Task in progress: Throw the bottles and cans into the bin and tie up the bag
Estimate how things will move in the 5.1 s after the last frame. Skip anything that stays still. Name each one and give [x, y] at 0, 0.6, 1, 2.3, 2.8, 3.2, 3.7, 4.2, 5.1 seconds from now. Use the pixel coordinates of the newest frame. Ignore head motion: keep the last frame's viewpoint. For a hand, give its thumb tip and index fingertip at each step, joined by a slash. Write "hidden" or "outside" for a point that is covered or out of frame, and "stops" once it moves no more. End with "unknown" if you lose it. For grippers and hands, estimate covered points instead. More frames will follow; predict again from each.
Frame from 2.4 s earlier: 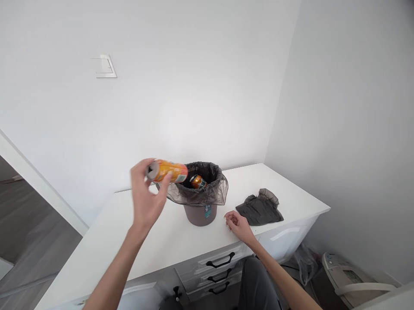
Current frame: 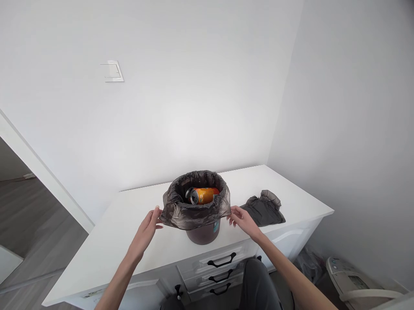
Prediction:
dark plastic bag holding bottles and cans: [196, 201] [199, 200] [198, 198] [198, 193] [196, 185] [195, 189] [197, 191] [199, 188] [205, 187]
left hand: [161, 207]/[165, 214] [164, 189]/[170, 195] [167, 184]/[160, 180] [171, 212]/[172, 195] [167, 164]/[177, 163] [165, 161]/[167, 171] [203, 175]/[200, 165] [193, 165]/[191, 166] [209, 176]/[208, 181]
right hand: [228, 212]/[228, 214] [235, 181]/[234, 176] [235, 173]/[231, 171] unknown

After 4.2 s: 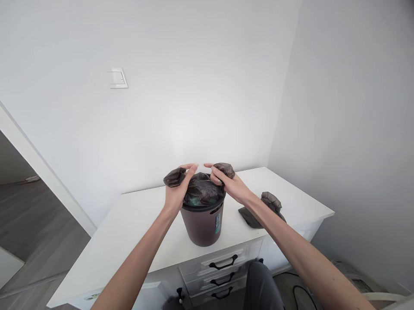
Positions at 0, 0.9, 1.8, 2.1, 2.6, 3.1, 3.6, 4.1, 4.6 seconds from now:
dark plastic bag holding bottles and cans: [202, 189] [207, 188] [198, 182] [199, 186] [207, 188] [211, 193] [212, 190] [205, 192] [203, 195]
left hand: [196, 167]/[194, 168] [211, 178]/[210, 182] [190, 185]/[200, 183] [206, 191]/[197, 159] [206, 187]/[204, 178] [207, 185]/[215, 192] [208, 182]/[211, 182] [200, 167]/[205, 174] [201, 168]/[207, 175]
right hand: [211, 169]/[205, 166] [203, 174]/[198, 167] [181, 203]/[187, 192] [191, 169]/[184, 182] [203, 156]/[200, 175] unknown

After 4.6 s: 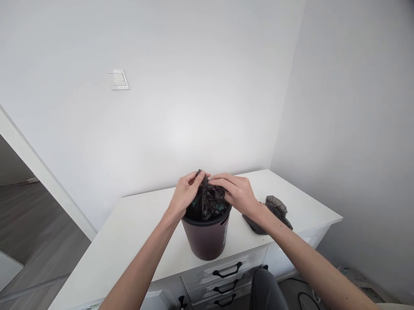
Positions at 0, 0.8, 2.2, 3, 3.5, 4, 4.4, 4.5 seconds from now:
dark plastic bag holding bottles and cans: [208, 201] [206, 203] [208, 199] [206, 203] [210, 179] [253, 144] [254, 168] [255, 173]
left hand: [207, 172]/[212, 179] [189, 168]/[193, 180] [181, 172]/[183, 182] [197, 166]/[202, 177] [151, 194]/[159, 194] [163, 222]/[164, 226] [166, 221]/[167, 226] [166, 220]/[167, 225]
right hand: [228, 185]/[211, 184] [225, 193]/[225, 196] [235, 197]/[236, 200] [208, 199]/[209, 196] [218, 153]/[220, 159] [275, 133]/[275, 134] [261, 160]/[262, 160] [258, 168]/[259, 169]

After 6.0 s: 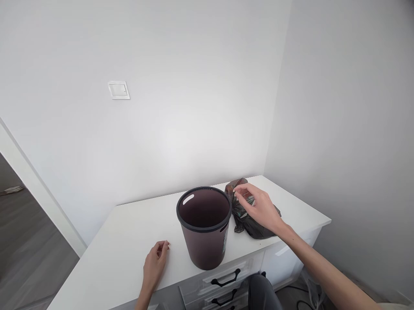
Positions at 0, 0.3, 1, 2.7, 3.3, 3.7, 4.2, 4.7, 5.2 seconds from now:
empty dark plastic bag: [259, 223] [259, 223] [259, 223] [260, 257] [236, 275] [208, 275] [210, 265] [224, 269] [229, 270]
left hand: [167, 242]/[169, 247] [168, 246]/[169, 251] [168, 246]/[169, 251] [181, 250]/[183, 257] [204, 269]/[210, 262] [161, 262]/[168, 250] [164, 258]/[160, 239] [219, 270]/[210, 242] [154, 251]/[163, 229]
right hand: [238, 193]/[235, 193] [237, 234]/[237, 244] [226, 250]/[219, 242] [265, 238]/[259, 234] [270, 223]/[243, 233] [241, 238]/[228, 238] [250, 230]/[233, 230] [243, 252]/[251, 275] [274, 260]/[290, 285]

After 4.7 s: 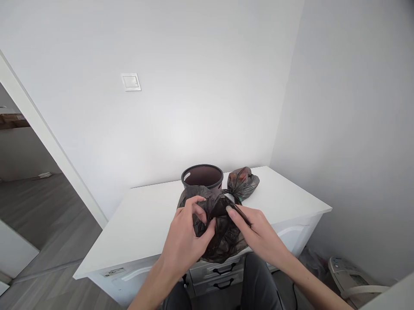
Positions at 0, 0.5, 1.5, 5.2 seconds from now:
empty dark plastic bag: [215, 222] [220, 226] [210, 231] [214, 190]
left hand: [211, 222]/[206, 204] [162, 214]/[169, 199] [221, 256]/[232, 263] [187, 178]/[191, 168]
right hand: [229, 208]/[236, 227] [254, 215]/[266, 234] [238, 241]/[234, 232] [199, 182]/[197, 181]

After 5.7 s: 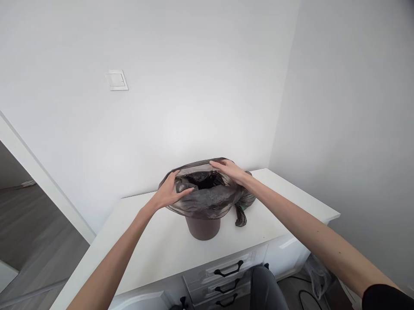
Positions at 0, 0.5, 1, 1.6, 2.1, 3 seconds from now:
empty dark plastic bag: [206, 190] [200, 192] [203, 201] [204, 202] [202, 199] [202, 203]
left hand: [191, 187]/[182, 169] [173, 200]/[174, 193] [188, 236]/[190, 234] [162, 241]/[163, 247] stops
right hand: [209, 162]/[208, 163] [223, 179]/[222, 184] [230, 227]/[224, 226] [226, 210]/[216, 197] [198, 234]/[185, 224] [212, 209]/[208, 199]

